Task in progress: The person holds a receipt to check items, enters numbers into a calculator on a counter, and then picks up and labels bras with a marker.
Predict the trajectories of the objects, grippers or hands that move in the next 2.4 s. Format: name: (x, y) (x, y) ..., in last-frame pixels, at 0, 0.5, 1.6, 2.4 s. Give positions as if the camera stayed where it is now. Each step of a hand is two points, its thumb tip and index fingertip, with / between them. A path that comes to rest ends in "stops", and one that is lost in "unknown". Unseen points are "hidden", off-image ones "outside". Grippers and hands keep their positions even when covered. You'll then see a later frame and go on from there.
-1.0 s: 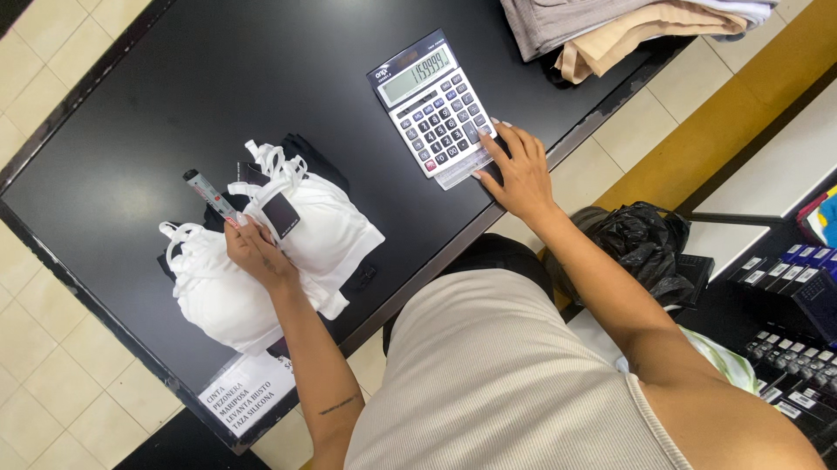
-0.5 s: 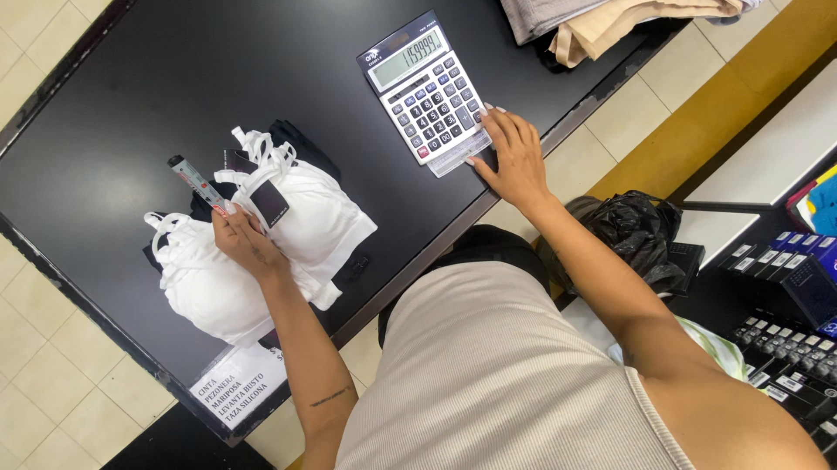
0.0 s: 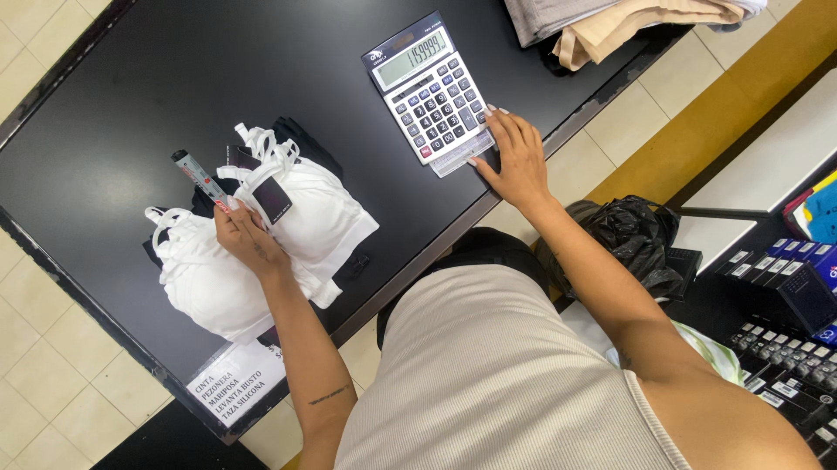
grey marker with black cap: (201, 179) (200, 179) (205, 182) (427, 173)
left hand: (226, 196)/(244, 216) (228, 198)/(242, 216) (230, 201)/(247, 218) (420, 199)/(409, 200)
right hand: (473, 165)/(486, 119) (473, 164)/(485, 118) (434, 178)/(474, 110) (441, 204)/(404, 146)

